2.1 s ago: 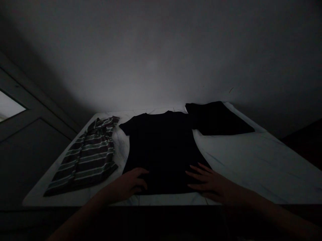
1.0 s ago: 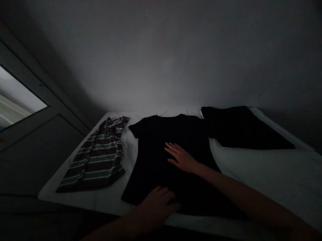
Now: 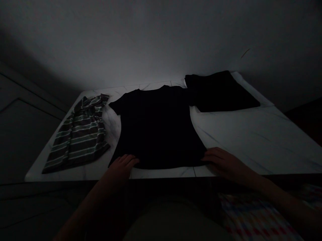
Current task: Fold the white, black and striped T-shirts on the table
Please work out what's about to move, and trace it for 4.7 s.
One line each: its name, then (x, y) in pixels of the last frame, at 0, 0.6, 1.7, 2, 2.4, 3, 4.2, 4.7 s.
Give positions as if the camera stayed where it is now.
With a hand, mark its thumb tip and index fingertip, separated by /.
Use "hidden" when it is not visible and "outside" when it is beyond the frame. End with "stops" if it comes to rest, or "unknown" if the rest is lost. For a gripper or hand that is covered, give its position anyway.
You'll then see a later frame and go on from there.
left hand: (127, 167)/(140, 161) (173, 174)/(173, 160) (184, 176)/(194, 161) (175, 180)/(189, 169) (149, 157)/(157, 159) (140, 125)/(134, 116) (136, 159)/(146, 149) (119, 163)/(134, 154)
right hand: (210, 162)/(200, 162) (196, 159)/(192, 159) (173, 134)/(168, 133) (153, 139)/(149, 126) (179, 160)/(167, 157) (163, 109)/(169, 100) (200, 155)/(188, 153) (218, 160)/(212, 162)

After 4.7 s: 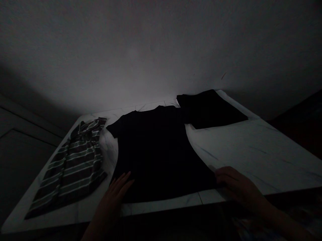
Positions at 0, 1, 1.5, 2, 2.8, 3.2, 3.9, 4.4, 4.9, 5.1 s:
black T-shirt: (153, 149) (154, 148) (155, 154) (160, 148) (159, 148) (161, 148) stops
left hand: (117, 195)/(134, 181) (105, 199)/(115, 197) (191, 204)/(201, 189) (165, 185)/(178, 182) (113, 190)/(114, 186) (134, 207)/(143, 192) (143, 192)/(145, 191) (136, 113)/(132, 111) (135, 113)/(135, 110) (141, 119)/(142, 115)
right hand: (223, 182)/(218, 185) (217, 189)/(207, 188) (178, 157)/(173, 157) (123, 123)/(121, 124) (121, 125)/(117, 124) (148, 115)/(144, 114) (152, 113)/(149, 115) (150, 117)/(147, 113) (152, 121)/(151, 121) (148, 132)/(144, 127)

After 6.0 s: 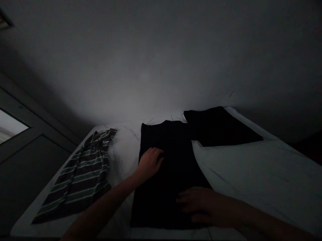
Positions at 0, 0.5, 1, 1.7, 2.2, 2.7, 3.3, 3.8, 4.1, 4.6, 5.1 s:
left hand: (162, 161)/(164, 155) (207, 198)/(206, 174) unknown
right hand: (191, 219)/(177, 212) (165, 134)/(164, 132) (164, 131)/(164, 130) (165, 131)/(161, 129) (158, 134)/(153, 131) (153, 138)/(155, 131) (167, 169)/(163, 153) (198, 207)/(189, 191) (215, 199)/(214, 187) (215, 204)/(214, 202) (210, 214)/(204, 208)

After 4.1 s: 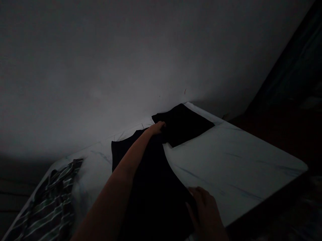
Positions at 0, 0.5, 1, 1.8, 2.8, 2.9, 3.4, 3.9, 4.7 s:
black T-shirt: (143, 182) (144, 184) (141, 186) (132, 190) (135, 187) (133, 187) (132, 188) (131, 185) (131, 175)
left hand: (160, 132)/(166, 128) (161, 128)/(165, 127) (153, 120)/(153, 123) (122, 147)/(124, 143) (128, 154)/(125, 148) (128, 154)/(126, 148) (120, 151)/(116, 149) (124, 146)/(125, 141) (161, 175)/(155, 158)
right hand: (190, 202)/(188, 189) (191, 208)/(191, 205) (186, 225)/(180, 221) outside (131, 150)/(132, 145) (130, 150)/(132, 145) (124, 156)/(131, 145) (130, 150)/(133, 143) (134, 133)/(134, 133)

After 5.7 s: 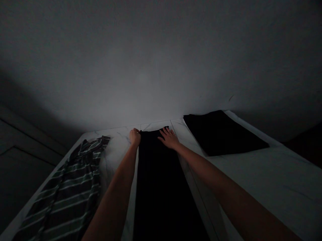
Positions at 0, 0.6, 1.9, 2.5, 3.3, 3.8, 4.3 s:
black T-shirt: (159, 177) (161, 180) (162, 184) (164, 178) (162, 180) (186, 148) (223, 132)
left hand: (138, 135)/(139, 133) (148, 137)/(146, 133) outside (139, 158)/(139, 155) (147, 175)/(145, 164) (177, 143)/(168, 131) (211, 135)/(199, 126)
right hand: (158, 138)/(160, 131) (159, 137)/(162, 130) outside (175, 147)/(175, 146) (171, 165)/(176, 164) (190, 135)/(187, 134) unknown

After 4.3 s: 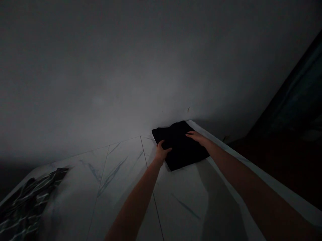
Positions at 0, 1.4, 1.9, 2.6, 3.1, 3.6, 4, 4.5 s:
striped T-shirt: (28, 208) (28, 208) (28, 208) outside outside (142, 225) (134, 196) (120, 207)

